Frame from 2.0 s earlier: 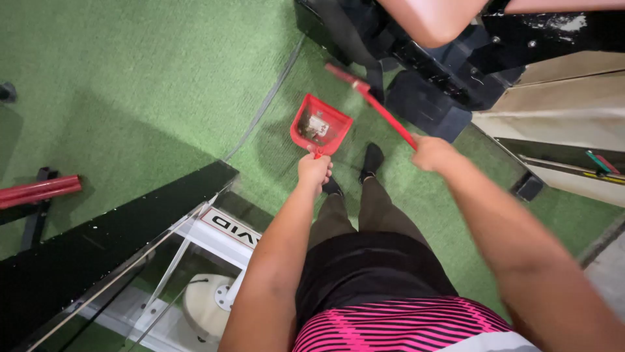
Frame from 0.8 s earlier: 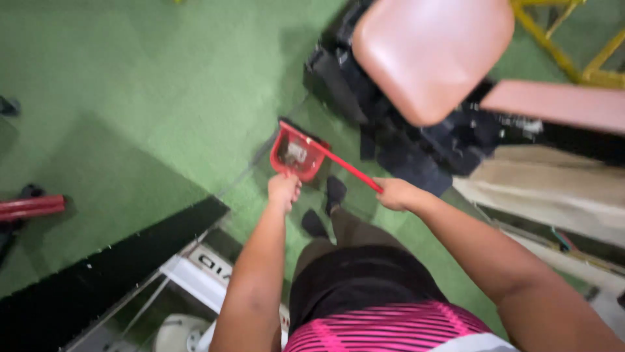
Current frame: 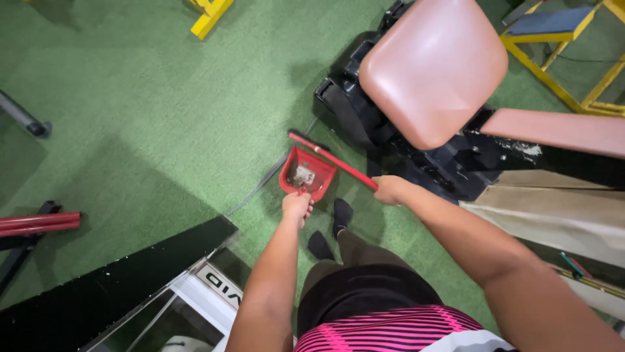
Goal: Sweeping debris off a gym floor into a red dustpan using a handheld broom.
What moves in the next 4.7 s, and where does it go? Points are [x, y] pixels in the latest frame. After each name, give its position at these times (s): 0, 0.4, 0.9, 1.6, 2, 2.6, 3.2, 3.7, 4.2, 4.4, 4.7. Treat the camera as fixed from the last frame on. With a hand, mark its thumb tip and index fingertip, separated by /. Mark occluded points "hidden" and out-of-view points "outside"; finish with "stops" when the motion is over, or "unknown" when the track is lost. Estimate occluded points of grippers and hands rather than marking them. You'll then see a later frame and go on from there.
red dustpan: [307, 175] [303, 178] [305, 177] [306, 178] [306, 178] [309, 166] [286, 127] [252, 107] [240, 98] stops
red broom with black bristles: [334, 160] [326, 181] [334, 154] [326, 164] [327, 157] [338, 157] [313, 69] [297, 69] [300, 82] [296, 109] [296, 92]
left hand: [309, 197]/[309, 198] [308, 198]/[308, 200] [309, 199]/[309, 200] [310, 200]/[309, 199] [307, 204]/[306, 201] [314, 187]/[315, 188] [284, 156]/[284, 155] [251, 133]/[250, 133] [252, 123]/[253, 122] [256, 124]/[257, 124] [239, 123]/[239, 121]
right hand: [380, 196]/[372, 182] [363, 219]/[361, 205] [359, 192]/[362, 182] [335, 186]/[335, 172] [336, 158]/[335, 152] [359, 171]/[357, 166] [340, 81]/[338, 76] [309, 85]/[303, 75] [314, 100]/[319, 96] [307, 133]/[310, 137] [326, 99]/[324, 103]

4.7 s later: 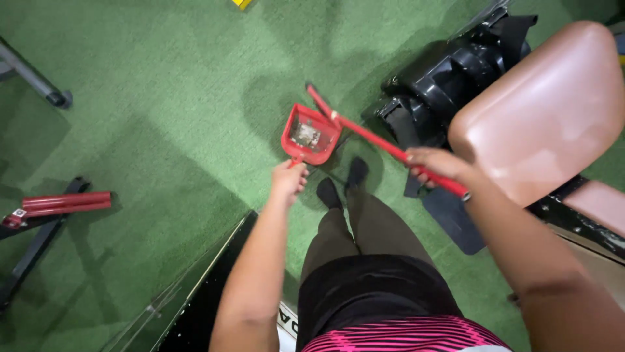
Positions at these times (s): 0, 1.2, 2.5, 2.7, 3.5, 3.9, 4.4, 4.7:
red dustpan: [311, 135] [312, 56] [247, 14] [244, 9] [243, 1] outside outside outside
red broom with black bristles: [373, 139] [398, 39] [340, 42] [308, 65] [306, 46] outside outside outside
left hand: [303, 166]/[303, 162] [315, 89]/[313, 88] [240, 53]/[241, 54] [243, 47]/[244, 49] [224, 31]/[229, 31] outside outside outside
right hand: [410, 160]/[404, 157] [436, 69]/[431, 58] [349, 79]/[351, 82] [325, 93]/[327, 84] [327, 73]/[329, 66] outside [359, 25]/[357, 21] outside

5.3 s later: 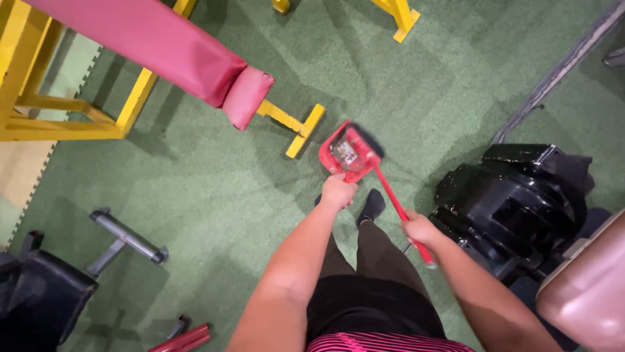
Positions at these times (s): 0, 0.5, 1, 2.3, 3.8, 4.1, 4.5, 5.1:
red dustpan: [348, 153] [343, 153] [339, 153] [355, 155] [463, 110] [461, 109] [452, 106] [469, 97]
red broom with black bristles: [392, 197] [431, 155] [405, 187] [385, 205] [463, 168] [460, 184] [482, 170] [490, 167]
left hand: [355, 186]/[356, 183] [349, 187]/[348, 183] [348, 187]/[346, 182] [335, 187]/[338, 173] [447, 140]/[443, 140] [439, 138]/[439, 137] [429, 135]/[428, 130] [442, 92]/[439, 95]
right hand: [405, 225]/[404, 209] [430, 186]/[429, 179] [423, 224]/[421, 210] [389, 239]/[391, 222] [450, 195]/[453, 186] [465, 220]/[466, 208] [464, 193]/[468, 186] [478, 202]/[480, 196]

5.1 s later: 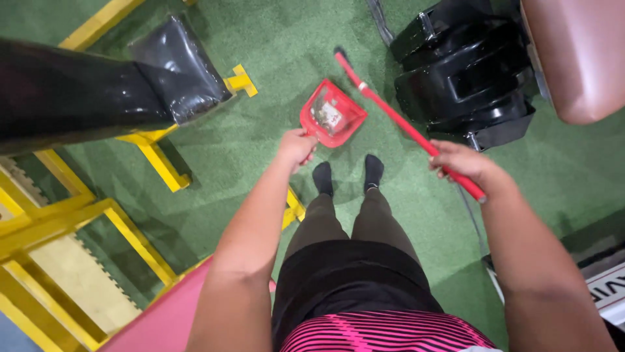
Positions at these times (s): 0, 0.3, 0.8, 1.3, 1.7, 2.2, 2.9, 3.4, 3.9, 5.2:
red dustpan: [332, 114] [319, 98] [325, 88] [328, 79] [329, 76] [332, 73] [301, 51] [295, 38] [294, 45] [279, 34]
red broom with black bristles: [404, 124] [385, 119] [404, 121] [402, 121] [381, 125] [390, 114] [387, 123] [325, 119] [325, 126] [347, 101]
left hand: [317, 139]/[318, 138] [318, 128]/[313, 120] [331, 116]/[327, 111] [336, 109]/[334, 106] [339, 106]/[336, 102] [338, 104]/[335, 99] [271, 69]/[277, 70] [279, 65]/[281, 62] [279, 71]/[280, 69] [263, 61]/[264, 57]
right hand: [431, 159]/[427, 142] [389, 154]/[392, 147] [422, 158]/[421, 141] [431, 156]/[428, 139] [408, 163]/[404, 148] [410, 157]/[408, 151] [410, 190]/[416, 181] [327, 182]/[337, 172] [315, 183]/[325, 173] [337, 156]/[340, 160]

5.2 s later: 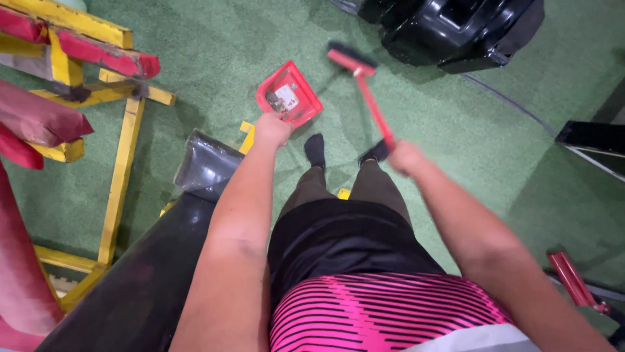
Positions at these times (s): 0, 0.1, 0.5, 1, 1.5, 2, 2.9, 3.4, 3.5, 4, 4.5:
red dustpan: [289, 96] [289, 95] [289, 97] [288, 97] [294, 98] [330, 84] stops
red broom with black bristles: [372, 106] [357, 118] [393, 105] [367, 126] [422, 110] [385, 121] [390, 126] [379, 126] [378, 126] [368, 120] [382, 103]
left hand: [291, 127]/[287, 121] [291, 125]/[287, 120] [294, 124]/[290, 118] [290, 124]/[288, 114] [298, 117]/[293, 117] [327, 116]/[327, 106] [335, 116]/[333, 111] [334, 117]/[333, 113] [333, 116]/[332, 110] [333, 119]/[334, 105] [319, 109]/[318, 102]
right hand: [395, 158]/[397, 157] [388, 170]/[386, 151] [421, 161]/[422, 145] [403, 178]/[403, 160] [438, 162]/[442, 150] [419, 176]/[418, 165] [417, 178]/[415, 166] [393, 173]/[394, 165] [402, 176]/[403, 166] [386, 172]/[385, 161] [390, 155]/[393, 151]

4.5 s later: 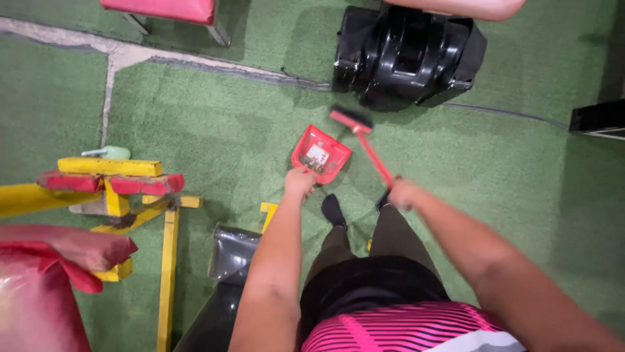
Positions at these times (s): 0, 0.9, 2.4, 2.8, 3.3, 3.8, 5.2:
red dustpan: [320, 155] [317, 151] [290, 95] [277, 84] [273, 72] [275, 72] [288, 87]
red broom with black bristles: [371, 154] [368, 159] [370, 110] [395, 137] [285, 137] [367, 154] [346, 179]
left hand: [315, 176]/[313, 170] [305, 175]/[308, 172] [269, 110]/[269, 111] [263, 95]/[262, 96] [259, 89]/[267, 92] stops
right hand: [395, 196]/[397, 191] [416, 195]/[408, 179] [432, 154]/[425, 137] [411, 183]/[418, 175] [295, 194]/[302, 178] [344, 198]/[358, 194] [325, 242]/[340, 232]

